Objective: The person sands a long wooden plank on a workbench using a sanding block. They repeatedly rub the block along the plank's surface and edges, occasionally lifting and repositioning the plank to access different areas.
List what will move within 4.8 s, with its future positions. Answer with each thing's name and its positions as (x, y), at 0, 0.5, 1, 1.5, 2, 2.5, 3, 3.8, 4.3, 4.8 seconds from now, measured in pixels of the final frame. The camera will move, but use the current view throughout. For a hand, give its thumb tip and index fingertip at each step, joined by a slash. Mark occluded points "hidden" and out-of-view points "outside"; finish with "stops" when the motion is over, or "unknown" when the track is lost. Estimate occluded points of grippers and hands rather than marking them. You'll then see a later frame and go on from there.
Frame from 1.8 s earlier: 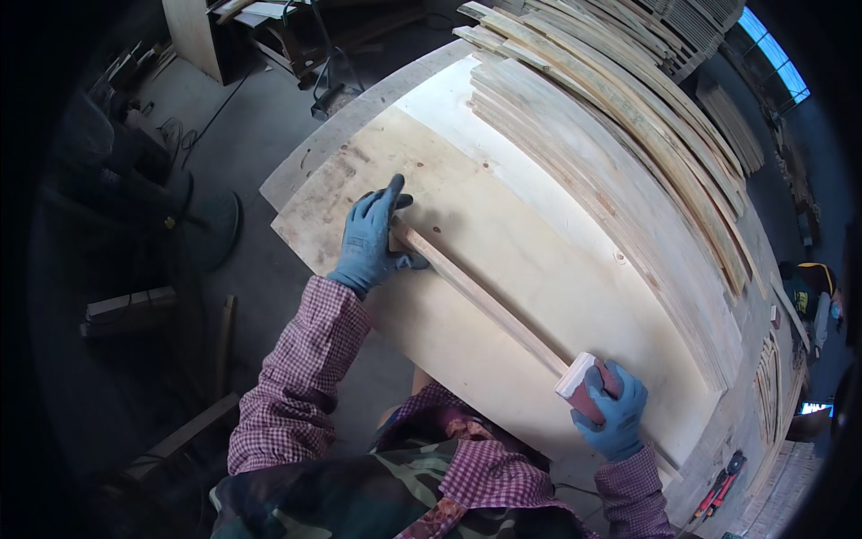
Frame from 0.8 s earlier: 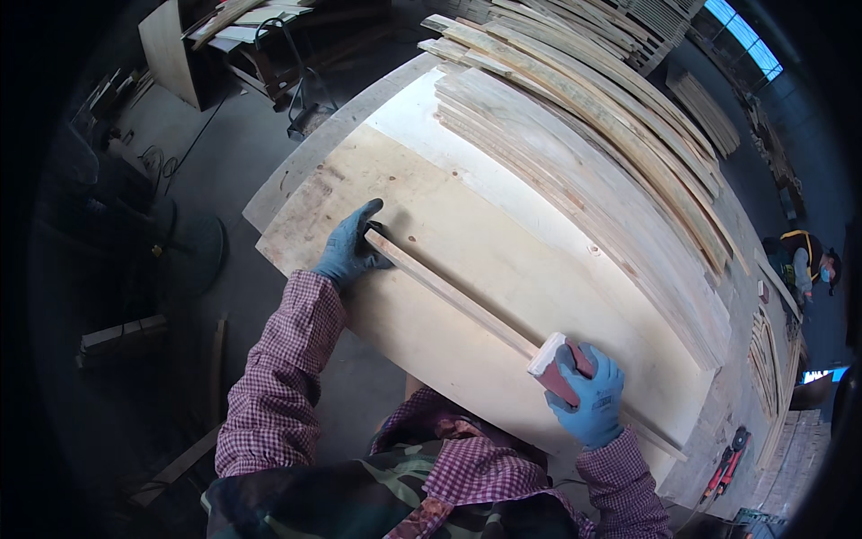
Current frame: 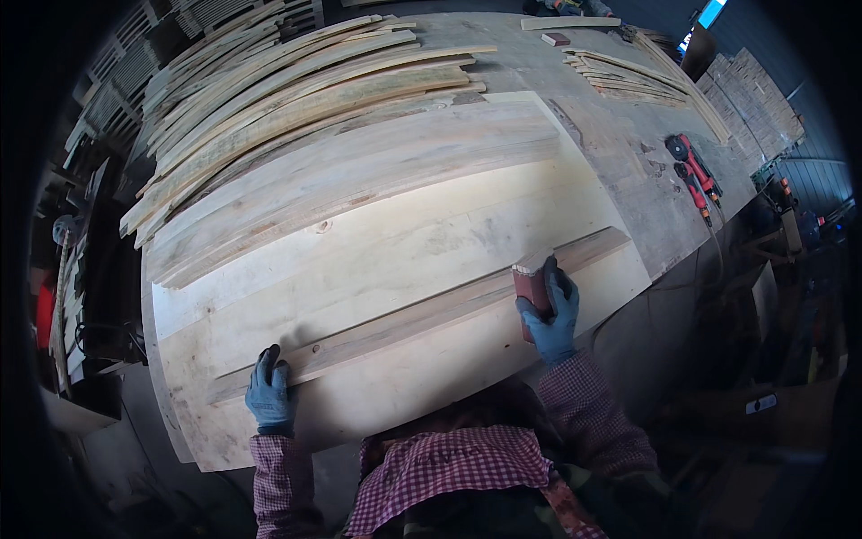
red sandpaper sanding block: (533, 292) (447, 303) (610, 232) (451, 277) (530, 254) (404, 328) (451, 277) (200, 380) (286, 344) (316, 343)
long wooden plank with gray streaks: (431, 314) (399, 327) stops
left hand: (283, 376)/(282, 366) (308, 385)/(279, 350) (288, 363)/(271, 336) (283, 361)/(260, 333) (290, 362)/(266, 332) (415, 352)/(379, 307) (505, 321)/(487, 265) (233, 395)/(198, 365) (319, 375)/(286, 339) (340, 364)/(319, 333)
right hand: (517, 304)/(545, 267) (442, 329)/(439, 289) (599, 241)/(620, 224) (442, 302)/(445, 266) (512, 270)/(536, 238) (505, 242)/(519, 215) (542, 239)/(556, 215) (560, 235)/(566, 211) stops

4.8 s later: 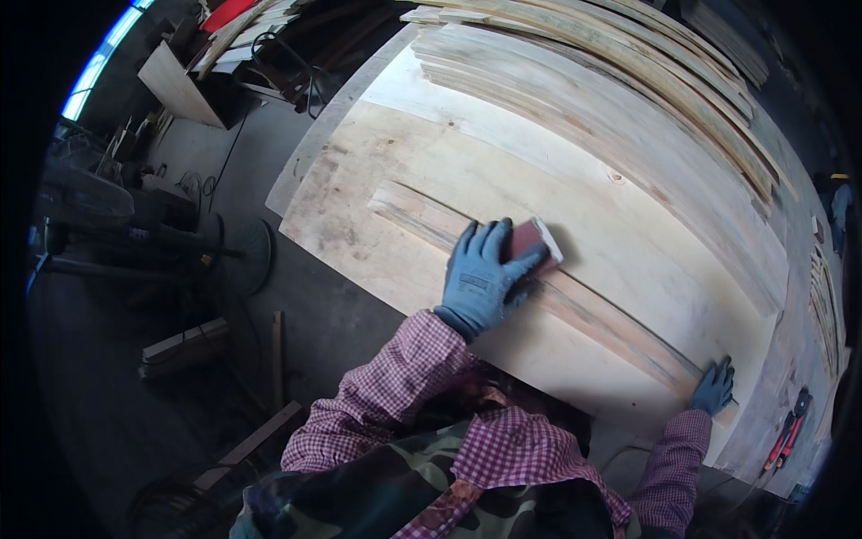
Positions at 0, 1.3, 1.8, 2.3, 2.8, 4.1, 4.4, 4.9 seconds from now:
red sandpaper sanding block: (528, 251) (435, 199) (572, 296) (508, 254) (496, 253) (498, 284) (675, 364) (589, 292)
left hand: (525, 285)/(542, 248) (447, 216)/(431, 167) (572, 326)/(588, 264) (510, 283)/(523, 220) (502, 280)/(505, 216) (463, 196)/(466, 162) (439, 193)/(452, 161) (443, 191)/(451, 160)
right hand: (713, 367)/(729, 357) (713, 372)/(730, 360) (715, 374)/(731, 361) (710, 372)/(728, 359) (711, 374)/(728, 362) (478, 300)/(486, 246) (650, 369)/(690, 341) (564, 299)/(606, 257)

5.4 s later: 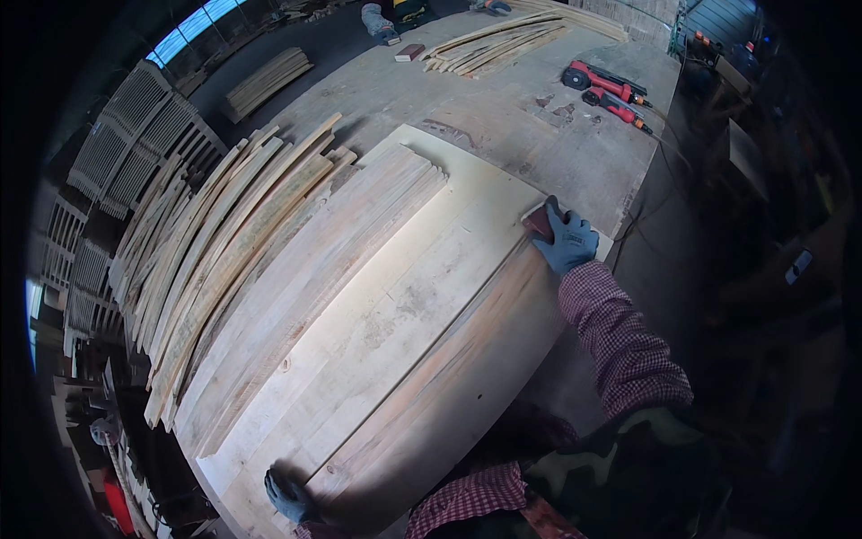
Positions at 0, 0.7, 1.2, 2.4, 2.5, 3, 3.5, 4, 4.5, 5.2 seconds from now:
red sandpaper sanding block: (543, 222) (531, 277) (541, 245) (552, 248) (554, 246) (547, 253) (545, 250) (527, 207) (440, 281) (549, 207)
long wooden plank with gray streaks: (438, 367) (441, 377) (325, 340) (297, 294) stops
long pale wooden plank: (229, 263) (229, 263) (229, 263) (229, 263) (229, 263) (245, 267) (239, 231) (382, 379) (385, 369) (405, 350)
left hand: (290, 478)/(270, 470) (412, 432)/(363, 404) (299, 407)/(247, 380) (242, 312)/(236, 302) (234, 307)/(215, 294) (226, 313)/(204, 293) (210, 293)/(199, 275) (378, 391)/(367, 375) (339, 425)/(323, 416) (331, 429)/(318, 423)
right hand: (534, 240)/(552, 199) (521, 293)/(539, 247) (528, 259)/(551, 222) (542, 257)/(562, 224) (542, 256)/(563, 223) (538, 264)/(560, 231) (535, 268)/(558, 227) (518, 223)/(535, 178) (435, 302)/(437, 256) (537, 219)/(558, 190)

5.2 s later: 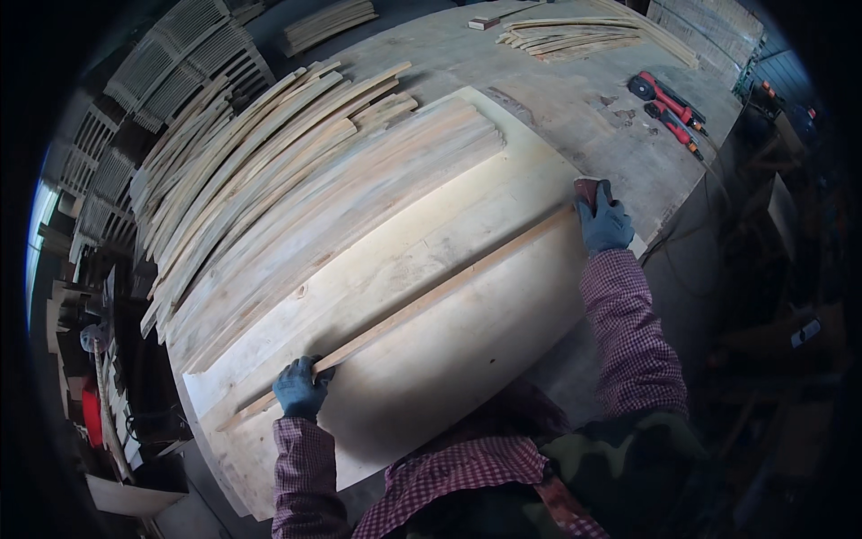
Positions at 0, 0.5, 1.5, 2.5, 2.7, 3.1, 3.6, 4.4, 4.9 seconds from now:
red sandpaper sanding block: (590, 197) (468, 237) (578, 205) (545, 216) (547, 212) (457, 256) (469, 252) (450, 257) (338, 339)
long pale wooden plank: (420, 303) (407, 306) (412, 312) (404, 315) (404, 315) (401, 318) (407, 315) (382, 332) (385, 335)
right hand: (577, 205)/(601, 183) (467, 249)/(455, 227) (585, 190)/(597, 173) (531, 229)/(568, 187) (535, 228)/(564, 191) (392, 300)/(395, 268) (467, 259)/(466, 225) (443, 248)/(453, 212) (335, 361)/(335, 312)

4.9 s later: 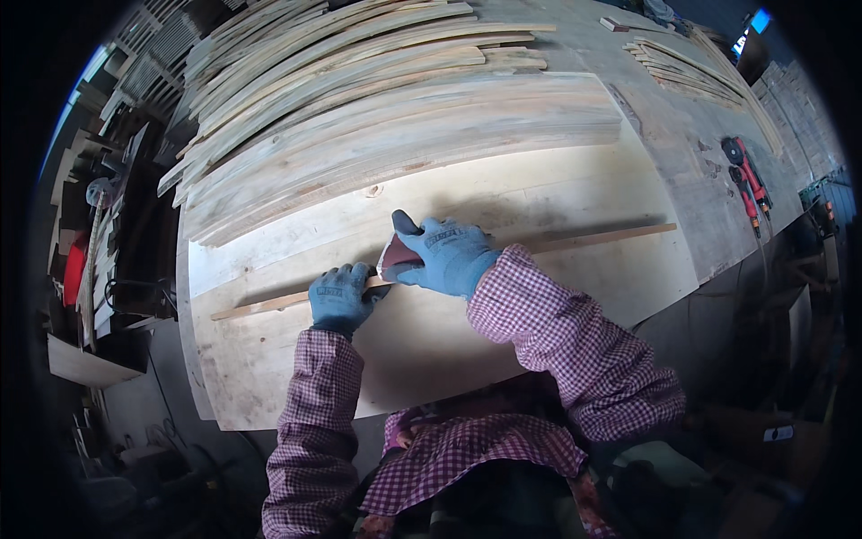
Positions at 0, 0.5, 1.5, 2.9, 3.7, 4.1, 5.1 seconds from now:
red sandpaper sanding block: (404, 256) (507, 233) (502, 256) (465, 256) (346, 274) (354, 278) (446, 269)
long pale wooden plank: (448, 269) (447, 268) (460, 248) (417, 265) (411, 273) (438, 266) (379, 278)
left hand: (382, 287)/(367, 274) (387, 288)/(370, 275) (359, 282)/(349, 271) (454, 294)/(463, 222) (416, 265)/(364, 211) (423, 265)/(380, 212) (522, 279)/(487, 216)
right hand: (395, 278)/(408, 227) (496, 248)/(505, 206) (482, 266)/(514, 204) (509, 287)/(494, 204) (565, 252)/(571, 231) (557, 258)/(566, 238) (575, 248)/(579, 231)

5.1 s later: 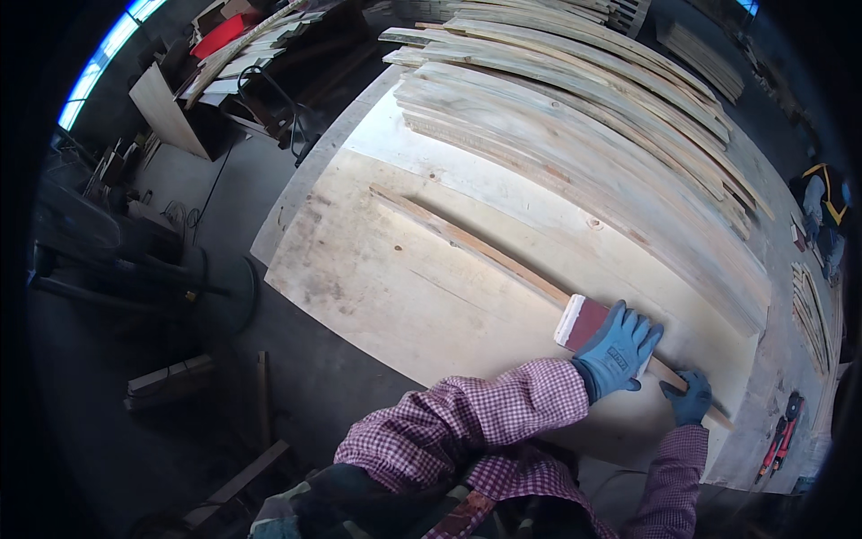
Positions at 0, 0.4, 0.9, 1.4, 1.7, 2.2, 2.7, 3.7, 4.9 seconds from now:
red sandpaper sanding block: (595, 330) (365, 189) (602, 309) (369, 172) (565, 309) (401, 192) (591, 319) (445, 222) (430, 235)
long pale wooden plank: (552, 294) (557, 301) (560, 285) (557, 295) (562, 296) (567, 283) stops
left hand: (637, 385)/(657, 322) (429, 185)/(397, 145) (640, 374)/(659, 312) (433, 170)/(396, 150) (620, 353)/(625, 287) (458, 196)/(431, 155) (632, 370)/(644, 310) (505, 229)/(484, 178) (484, 222)/(458, 179)
right hand: (664, 386)/(676, 378) (663, 388)/(676, 379) (667, 384)/(682, 375) (662, 386)/(676, 377) (663, 388)/(676, 378) (670, 370)/(688, 337) (675, 370)/(689, 339) (678, 376)/(692, 344) (677, 365)/(686, 338)

